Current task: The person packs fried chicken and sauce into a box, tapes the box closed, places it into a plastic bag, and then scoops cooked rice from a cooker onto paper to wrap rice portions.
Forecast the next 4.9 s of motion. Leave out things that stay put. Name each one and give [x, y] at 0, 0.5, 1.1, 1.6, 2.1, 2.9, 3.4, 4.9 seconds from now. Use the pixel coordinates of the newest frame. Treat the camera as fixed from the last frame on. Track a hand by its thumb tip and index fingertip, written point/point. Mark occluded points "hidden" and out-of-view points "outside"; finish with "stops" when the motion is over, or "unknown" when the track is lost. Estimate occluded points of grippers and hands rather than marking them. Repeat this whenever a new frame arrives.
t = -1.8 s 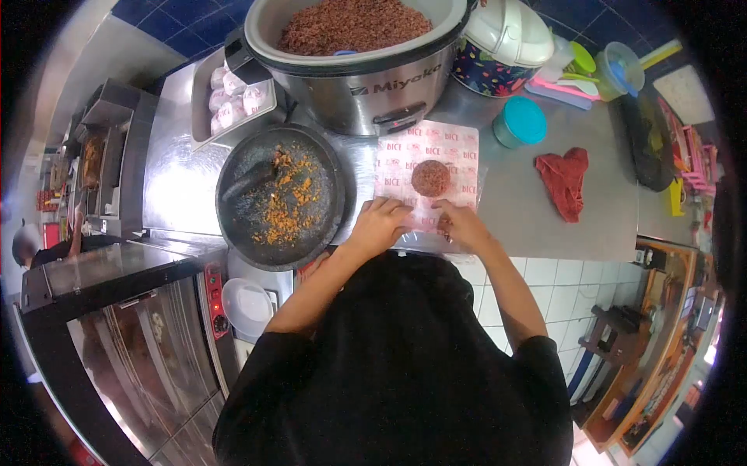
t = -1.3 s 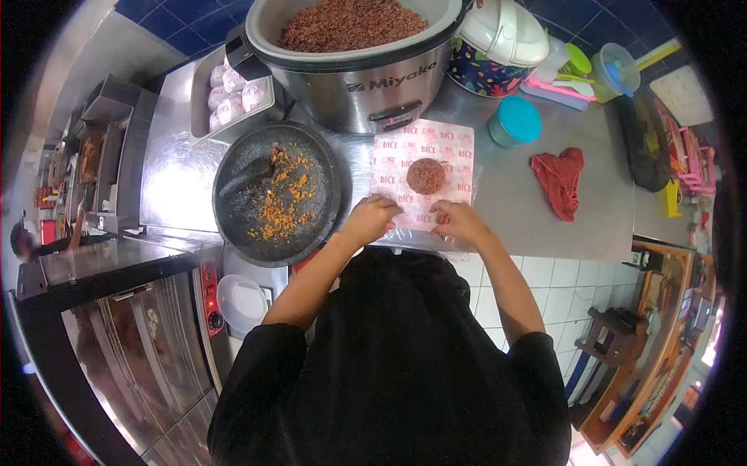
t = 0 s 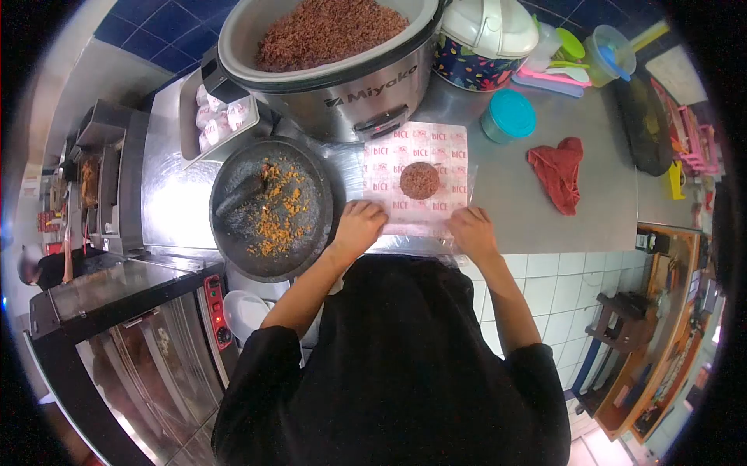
left hand: [381, 227]/[385, 219] [375, 197]/[373, 203] [443, 186]/[429, 154] [444, 182]/[429, 149] [425, 166]/[419, 133] [417, 148]/[419, 140] [409, 181]/[416, 174] [396, 189]/[397, 180]
right hand: [450, 228]/[450, 223] [457, 199]/[460, 203] [460, 210]/[468, 218] [448, 152]/[461, 132] [445, 165]/[445, 153] [457, 186]/[464, 185] [419, 228]/[412, 208] [445, 197]/[443, 189]

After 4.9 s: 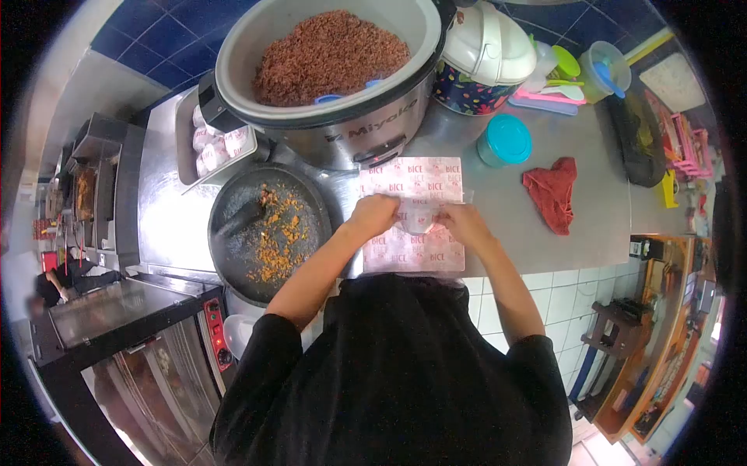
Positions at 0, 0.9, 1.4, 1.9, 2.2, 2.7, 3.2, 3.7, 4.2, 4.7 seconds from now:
pink printed wrapping paper: [417, 216] [421, 210] [428, 229] [381, 228] [286, 207] [178, 107] [189, 106] hidden hidden hidden
blue plastic rice scoop: [334, 98] [334, 98] [334, 98] [334, 98] [334, 98] [334, 98] [334, 98] [383, 83] [371, 51] [384, 35]
left hand: [394, 217]/[395, 208] [403, 221]/[404, 206] [403, 246]/[414, 229] [374, 243]/[367, 225] [299, 206]/[276, 198] [191, 96]/[180, 112] [163, 81]/[167, 93] [337, 103]/[334, 98] [337, 60]/[328, 50] [359, 56]/[356, 55]
right hand: [442, 225]/[440, 216] [436, 227]/[439, 210] [438, 202]/[419, 200] [390, 199]/[367, 209] [320, 189]/[311, 176] [365, 246]/[369, 214] [389, 240]/[391, 220] [420, 216]/[416, 201] [434, 170]/[434, 146] [407, 113]/[441, 65]

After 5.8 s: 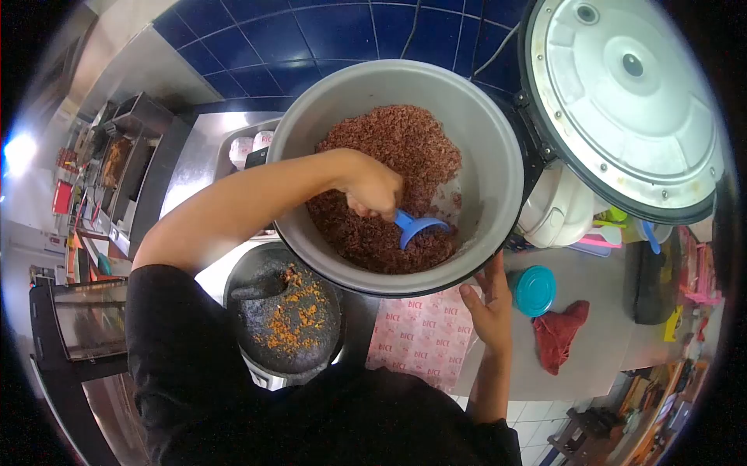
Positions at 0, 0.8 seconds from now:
blue plastic rice scoop: [417, 227] [440, 206]
left hand: [383, 216]/[375, 220] [407, 198]/[410, 191]

